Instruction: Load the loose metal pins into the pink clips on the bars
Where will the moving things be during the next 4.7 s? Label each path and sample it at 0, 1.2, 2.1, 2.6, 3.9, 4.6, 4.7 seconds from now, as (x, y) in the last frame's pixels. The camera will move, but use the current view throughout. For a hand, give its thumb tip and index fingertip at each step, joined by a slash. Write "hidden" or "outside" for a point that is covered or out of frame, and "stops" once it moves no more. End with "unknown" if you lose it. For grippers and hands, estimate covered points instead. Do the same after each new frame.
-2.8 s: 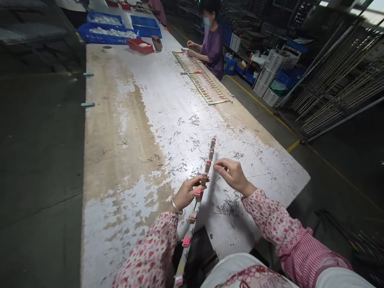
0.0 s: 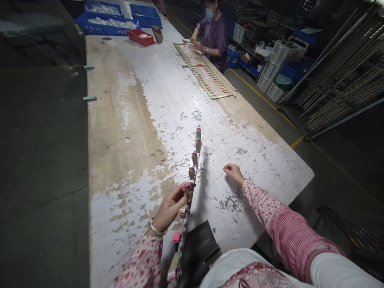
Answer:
long metal bar with pink clips: (189, 200) (198, 224) (180, 226) (169, 238) (172, 251) (164, 244) (164, 243)
small metal pin: (224, 169) (203, 210) hidden hidden hidden hidden hidden
left hand: (189, 193)/(191, 186) (203, 215)/(207, 207) (180, 214)/(185, 202) (165, 245)/(171, 224) (178, 236)/(182, 232) (147, 263)/(151, 240) (146, 271)/(149, 245)
right hand: (224, 167)/(223, 169) (206, 208)/(207, 207) (220, 194)/(220, 195) (214, 200)/(213, 201) (166, 251)/(161, 253) (223, 205)/(222, 202) (221, 206)/(220, 205)

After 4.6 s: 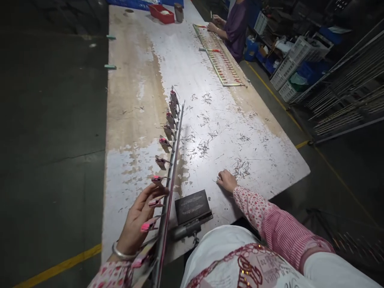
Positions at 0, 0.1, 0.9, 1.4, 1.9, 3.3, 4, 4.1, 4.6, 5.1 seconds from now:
long metal bar with pink clips: (167, 188) (167, 188) (167, 197) (164, 206) (172, 210) (167, 208) (155, 229) (157, 228) (163, 231) (161, 233)
small metal pin: hidden hidden hidden (202, 174) (171, 202) hidden hidden hidden hidden hidden
small metal pin: hidden hidden hidden hidden hidden hidden (207, 182) (203, 190) (159, 230) (149, 231)
left hand: (154, 195)/(157, 184) (153, 199)/(155, 188) (156, 201)/(160, 188) (157, 205)/(167, 194) (174, 203)/(182, 195) (158, 210)/(165, 194) (155, 231)/(165, 216) (157, 230)/(166, 220) (166, 225)/(172, 218) (168, 226)/(169, 226)
right hand: (219, 181)/(219, 179) (217, 182)/(216, 180) (216, 173)/(214, 169) (203, 172)/(202, 175) (177, 199)/(177, 200) (211, 173)/(209, 172) (209, 183)/(207, 182) (207, 192)/(206, 189) (165, 228)/(163, 227) (153, 234)/(152, 233)

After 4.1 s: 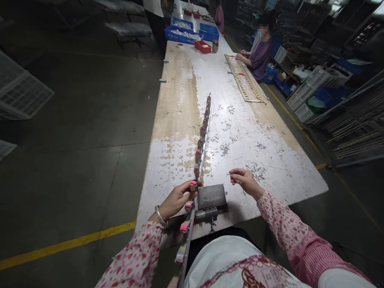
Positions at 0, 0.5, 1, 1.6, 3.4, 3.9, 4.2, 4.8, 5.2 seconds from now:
long metal bar with pink clips: (196, 190) (198, 195) (198, 196) (198, 180) (190, 182) (188, 199) (186, 208) (186, 213) (186, 214)
small metal pin: (229, 174) (208, 181) (200, 181) hidden hidden hidden hidden hidden hidden
small metal pin: hidden hidden hidden hidden (241, 167) (232, 178) (218, 188) (180, 206) (180, 206)
left hand: (197, 191)/(201, 188) (202, 190)/(205, 189) (203, 191)/(203, 193) (197, 190)/(196, 186) (190, 218)/(183, 210) (182, 218)/(179, 206) (183, 214)/(180, 204) (188, 208)/(191, 201) (188, 206)/(192, 200)
right hand: (232, 175)/(230, 174) (213, 180)/(210, 180) (203, 183)/(201, 184) (246, 170)/(245, 171) (243, 166)/(244, 167) (233, 173)/(235, 178) (220, 190)/(223, 186) (184, 205)/(184, 204) (184, 204)/(183, 205)

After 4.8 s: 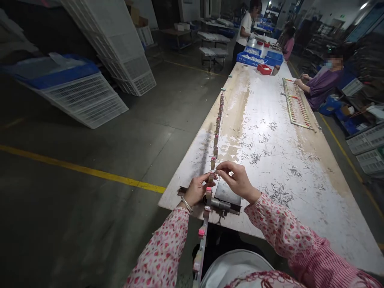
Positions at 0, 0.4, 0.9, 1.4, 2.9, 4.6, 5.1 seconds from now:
long metal bar with pink clips: (211, 186) (211, 186) (211, 186) (214, 177) (210, 188) (212, 187) (214, 185)
left hand: (214, 182)/(217, 180) (215, 181)/(218, 179) (216, 182)/(218, 179) (211, 187)/(207, 178) (214, 195)/(217, 191) (204, 213)/(205, 205) (211, 220)/(206, 215)
right hand: (218, 171)/(217, 172) (218, 171)/(216, 172) (217, 171)/(214, 172) (267, 193)/(266, 194) (222, 187)/(220, 187) (270, 192)/(269, 193) (265, 190)/(260, 188)

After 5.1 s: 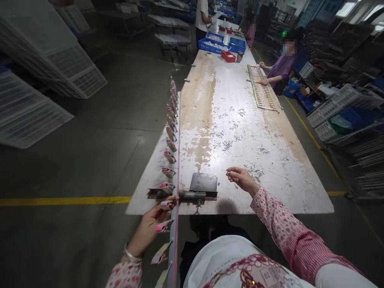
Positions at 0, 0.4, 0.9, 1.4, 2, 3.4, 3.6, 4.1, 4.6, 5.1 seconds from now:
long metal bar with pink clips: (175, 180) (173, 193) (173, 193) (173, 192) (172, 193) hidden (170, 190) (174, 206) (173, 208) (174, 198)
small metal pin: (227, 173) (187, 193) (165, 201) hidden hidden hidden hidden hidden hidden hidden
small metal pin: hidden hidden hidden hidden hidden (218, 191) (175, 228) (161, 231) hidden hidden
left hand: (173, 214)/(170, 211) (176, 211)/(179, 201) (175, 208)/(179, 198) (177, 209)/(179, 206) (175, 209)/(179, 199) unknown
right hand: (230, 172)/(228, 172) (190, 193)/(190, 195) (167, 202)/(166, 203) (162, 206)/(163, 205) (177, 192)/(173, 196) (219, 195)/(216, 193) (180, 229)/(178, 227) (163, 233)/(163, 230) (160, 233)/(160, 232) (236, 177)/(236, 179)

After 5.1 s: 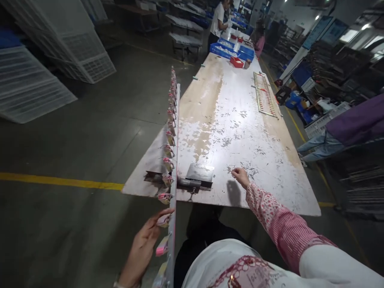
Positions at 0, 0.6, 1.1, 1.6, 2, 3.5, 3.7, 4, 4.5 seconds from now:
long metal bar with pink clips: (172, 176) (172, 172) (169, 189) (172, 197) (171, 197) hidden (176, 170) (177, 194) (178, 213)
small metal pin: hidden hidden (217, 176) (168, 216) hidden hidden hidden hidden hidden
small metal pin: hidden hidden hidden hidden hidden hidden (238, 161) (218, 193) (179, 240)
left hand: (160, 221)/(167, 212) (164, 221)/(169, 212) (171, 223)/(176, 214) (175, 219)/(179, 207) (175, 219)/(179, 207) unknown
right hand: (231, 170)/(231, 172) (232, 171)/(233, 173) (222, 174)/(221, 174) (174, 214)/(173, 218) (168, 220)/(170, 222) (228, 165)/(227, 166) (238, 158)/(236, 161) (220, 191)/(218, 191) (184, 240)/(182, 240)

